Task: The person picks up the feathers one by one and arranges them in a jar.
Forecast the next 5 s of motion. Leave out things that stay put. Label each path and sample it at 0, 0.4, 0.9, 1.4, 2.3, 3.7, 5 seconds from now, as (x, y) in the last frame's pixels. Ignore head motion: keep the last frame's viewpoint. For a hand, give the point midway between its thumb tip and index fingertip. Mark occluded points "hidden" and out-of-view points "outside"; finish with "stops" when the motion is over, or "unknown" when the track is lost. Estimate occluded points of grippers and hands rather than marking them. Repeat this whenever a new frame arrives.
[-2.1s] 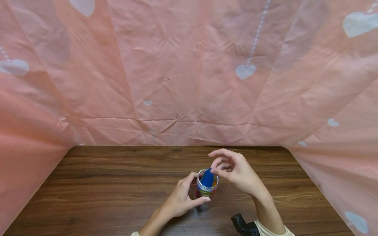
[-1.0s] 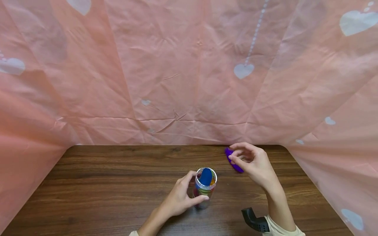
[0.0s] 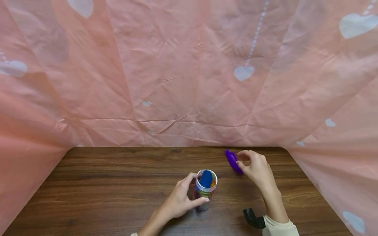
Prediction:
purple feather: (234, 162) (234, 162) (234, 162) (234, 162) (233, 160) (234, 161) (241, 158)
right hand: (241, 159) (243, 162) (244, 167) (245, 168) (243, 166) (252, 160) (258, 146)

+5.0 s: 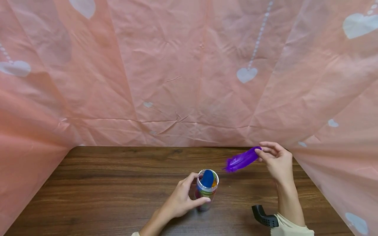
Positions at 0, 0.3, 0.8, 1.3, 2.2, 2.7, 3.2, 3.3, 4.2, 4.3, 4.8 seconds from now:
purple feather: (243, 160) (244, 158) (244, 158) (241, 158) (231, 162) (225, 161) (227, 161) (226, 163) (214, 174) (213, 175) (209, 178)
right hand: (260, 147) (263, 146) (265, 144) (262, 144) (250, 146) (243, 147) (247, 149) (246, 150) (226, 158) (224, 158) (214, 164)

